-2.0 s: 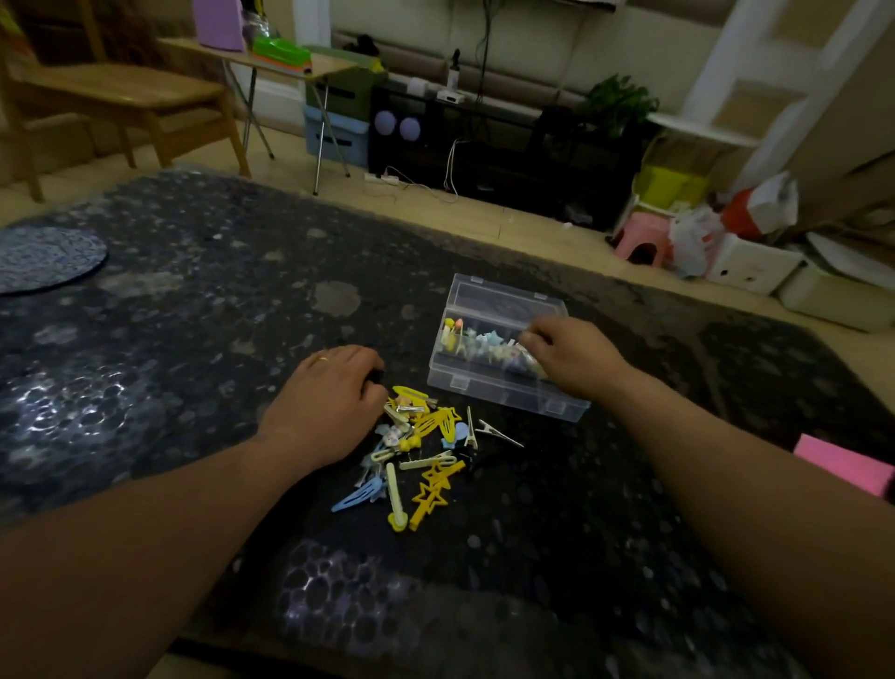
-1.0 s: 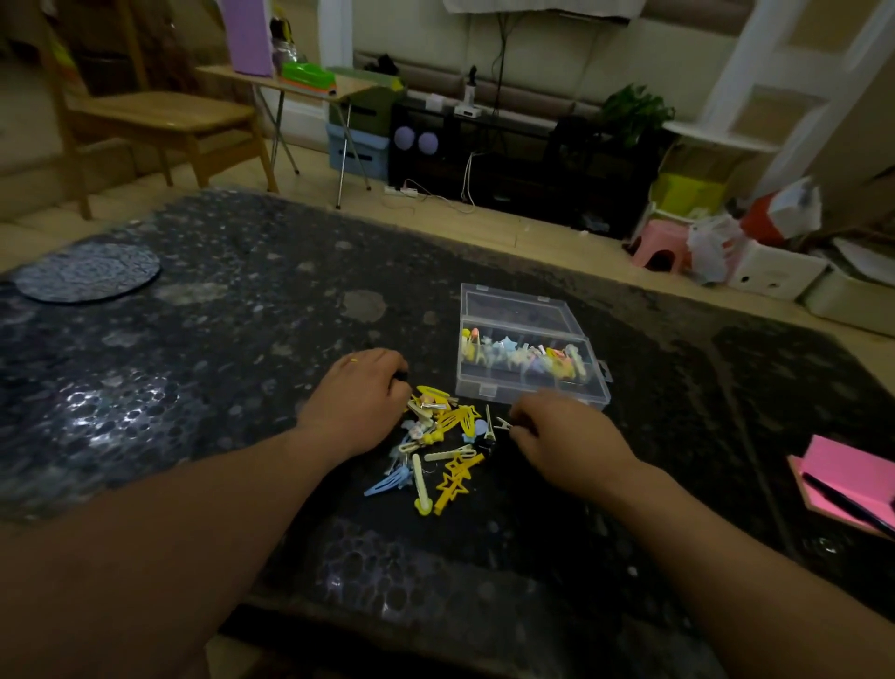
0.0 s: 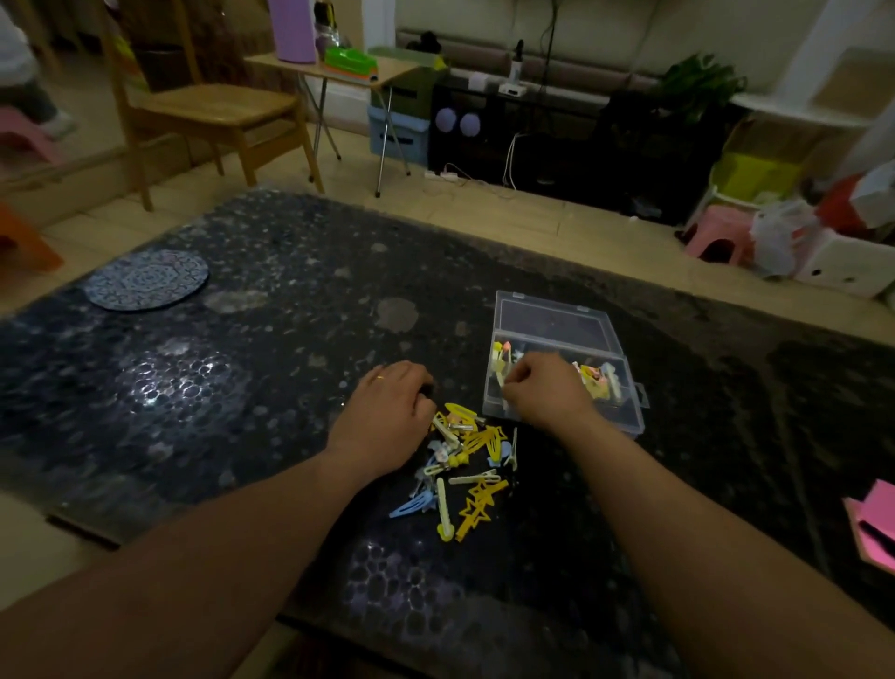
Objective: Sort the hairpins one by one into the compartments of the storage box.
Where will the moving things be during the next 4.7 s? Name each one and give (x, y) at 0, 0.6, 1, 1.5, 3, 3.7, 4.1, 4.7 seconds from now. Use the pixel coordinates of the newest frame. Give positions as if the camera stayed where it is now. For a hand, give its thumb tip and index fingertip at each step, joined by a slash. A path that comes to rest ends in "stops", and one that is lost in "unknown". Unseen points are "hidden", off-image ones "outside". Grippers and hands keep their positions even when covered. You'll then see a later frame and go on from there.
long black hair clip: hidden hidden (521, 477) (555, 365) hidden hidden hidden hidden
yellow snap hair clip: (475, 442) (475, 442) (475, 442) (475, 442) (475, 442) (493, 408) (502, 379) (494, 391)
right hand: (515, 387)/(509, 393) (548, 489)/(536, 465) (535, 485)/(531, 475) (554, 363)/(554, 355) (504, 404)/(514, 409) (504, 407)/(513, 412) (511, 378)/(524, 395) (520, 393)/(526, 414)

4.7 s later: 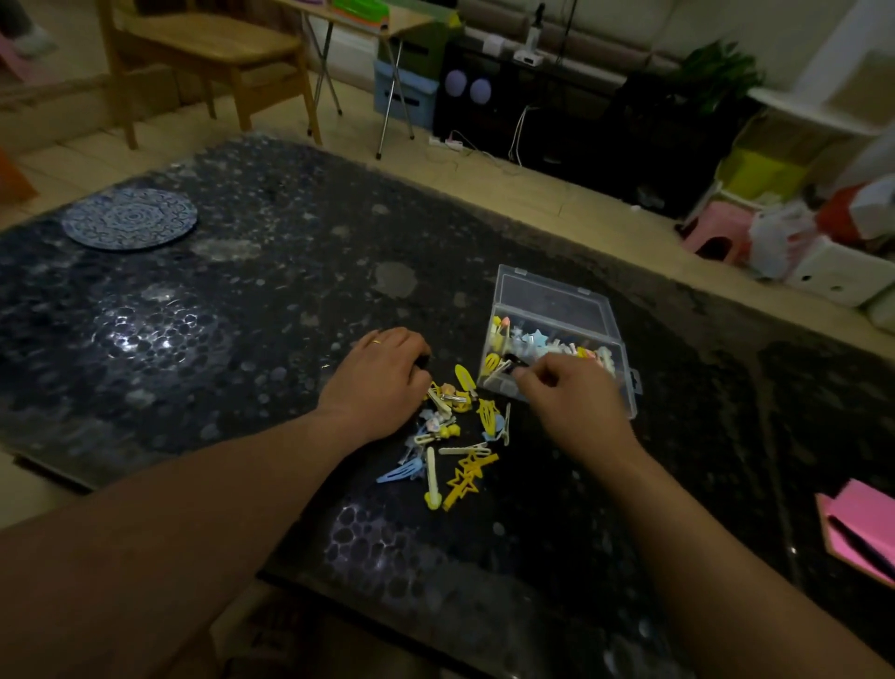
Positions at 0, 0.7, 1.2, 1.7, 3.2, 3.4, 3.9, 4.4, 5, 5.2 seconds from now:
yellow snap hair clip: (487, 417) (483, 414) (504, 352) (492, 364) (492, 364) (492, 364) hidden hidden hidden hidden
yellow oval hair clip: (464, 378) (464, 378) (464, 378) (464, 378) (558, 342) (527, 353) (497, 364) stops
slim pale green hair clip: (508, 424) (508, 424) (508, 424) (508, 424) (508, 424) (508, 424) (508, 424) (508, 424) (519, 406) (542, 364)
right hand: (517, 369)/(521, 390) (487, 413)/(487, 407) (519, 348)/(525, 371) (512, 344)/(520, 369) (564, 348)/(561, 356) (533, 355)/(531, 361) (511, 352)/(515, 362) (514, 392)/(518, 396) (521, 417)/(524, 418) (540, 354)/(542, 357)

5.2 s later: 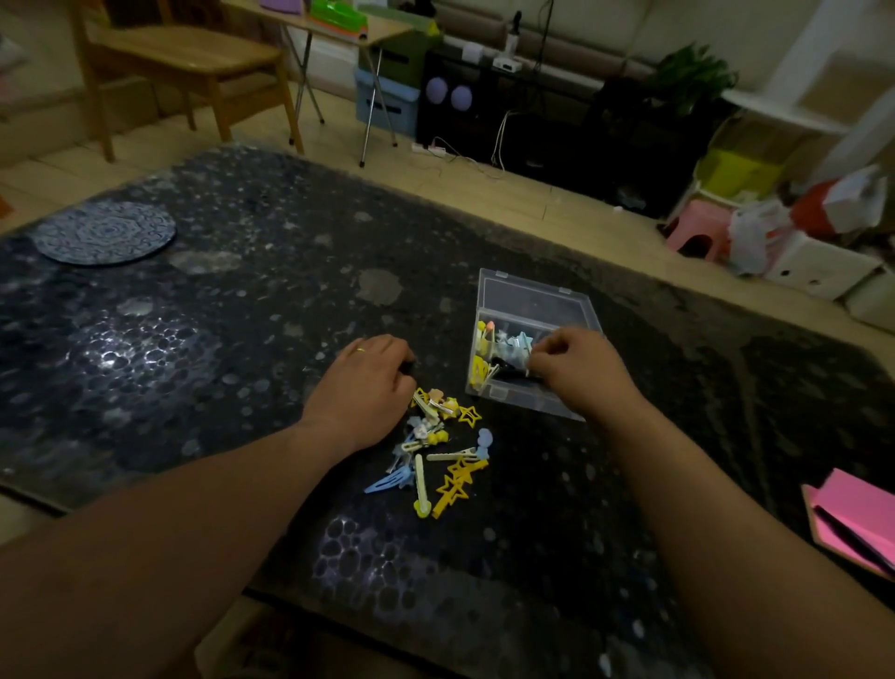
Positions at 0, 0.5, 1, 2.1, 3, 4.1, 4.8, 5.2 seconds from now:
slim pale green hair clip: (529, 367) (493, 372) hidden hidden hidden hidden hidden hidden
small blue flower hair clip: (484, 442) (484, 442) (484, 442) (501, 388) stops
yellow star hair clip: (460, 473) (460, 473) (460, 473) (460, 473) (461, 472) (524, 396) stops
yellow bar hair clip: (475, 465) (475, 465) (475, 465) (475, 465) (475, 465) (475, 465) (477, 471) (541, 346)
right hand: (527, 357)/(529, 360) (500, 370)/(503, 372) (494, 395)/(500, 399) (512, 373)/(531, 378) (468, 476)/(475, 463) (534, 362)/(548, 385) (483, 470)/(490, 467) (547, 354)/(550, 369)

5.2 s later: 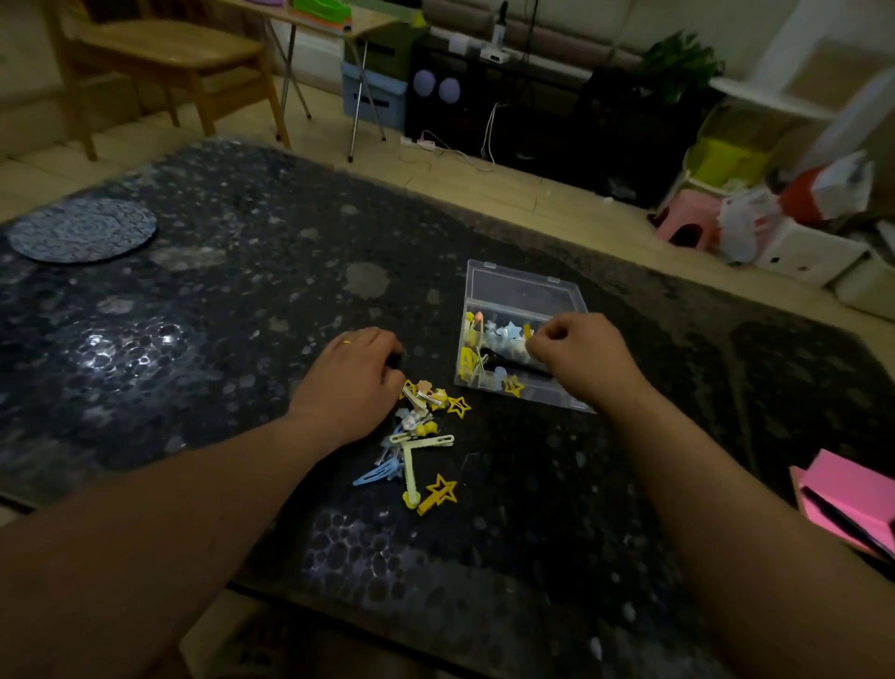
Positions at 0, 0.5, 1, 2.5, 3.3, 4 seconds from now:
yellow bar hair clip: (529, 335) (512, 379) hidden hidden hidden hidden
yellow star hair clip: (439, 491) (439, 491) (439, 491) (477, 416) (512, 374) (516, 378)
right hand: (535, 343)/(538, 357) (518, 364)/(529, 379) (501, 359)/(507, 379) (485, 425)/(483, 425) (529, 363)/(529, 380) (451, 409)/(458, 399)

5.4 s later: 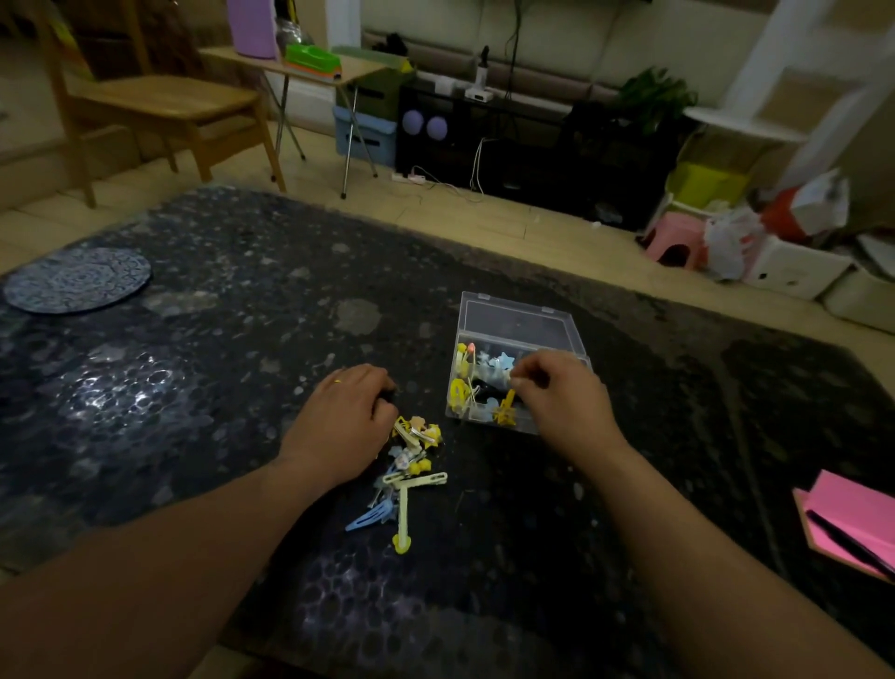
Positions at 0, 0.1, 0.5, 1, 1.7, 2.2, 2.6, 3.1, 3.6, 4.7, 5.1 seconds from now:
flat cream hair clip: (424, 480) (424, 480) (424, 480) (425, 484) (509, 426) (558, 391) (552, 419) stops
long pale hair clip with yellow tip: (403, 521) (403, 521) (403, 521) (403, 521) (403, 521) (403, 521) (403, 521) (403, 519) (431, 494) (524, 440) (558, 420)
right hand: (516, 379)/(512, 377) (505, 377)/(500, 377) (513, 383)/(506, 380) (424, 490)/(432, 475) (508, 429)/(511, 429) (559, 406)/(571, 404) (559, 383)/(565, 396) (388, 515)/(419, 499) (444, 482)/(455, 481) (576, 402)/(589, 413) (571, 399)/(599, 435)

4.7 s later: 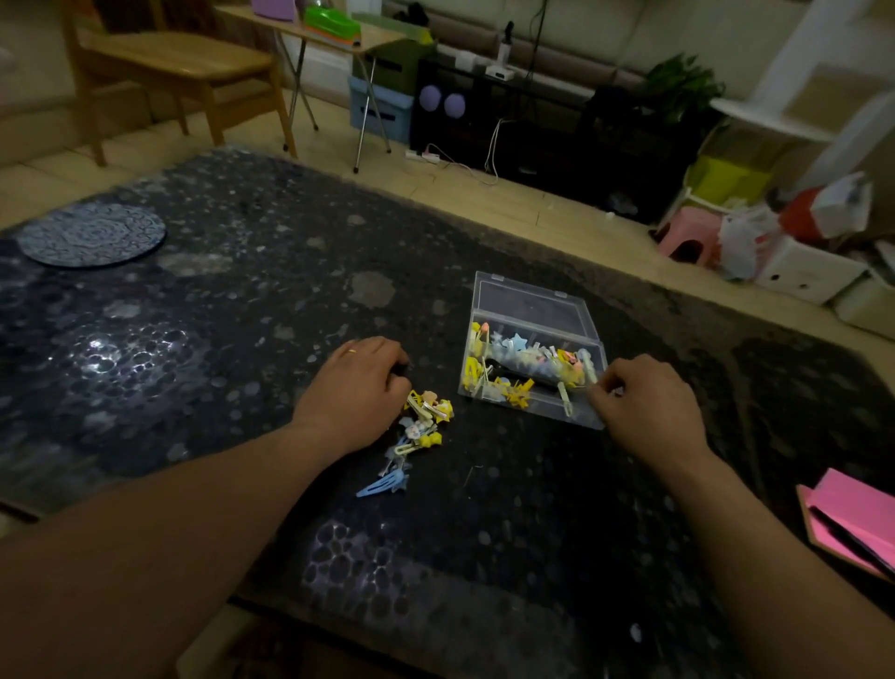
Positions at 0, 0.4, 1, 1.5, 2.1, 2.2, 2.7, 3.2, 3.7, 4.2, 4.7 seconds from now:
long pale hair clip with yellow tip: (536, 419) (573, 402) (573, 402) (573, 402) (573, 402) (573, 402) (573, 402) (573, 402) (573, 402) hidden hidden
blue snap hair clip: (380, 484) (380, 484) (380, 485) (454, 438) (534, 389) (547, 381) (535, 397) stops
pale blue star hair clip: hidden hidden hidden (411, 465) (411, 465) (411, 465) (411, 465) (411, 465) (423, 455) (525, 373) (550, 398)
right hand: (589, 386)/(602, 397) (585, 383)/(610, 419) (376, 494)/(374, 468) (407, 434)/(410, 440) (547, 366)/(558, 360) (544, 368)/(551, 367) (553, 365)/(560, 379) (426, 426)/(423, 423) (417, 465)/(412, 444) (526, 376)/(527, 371) (555, 387)/(554, 392)

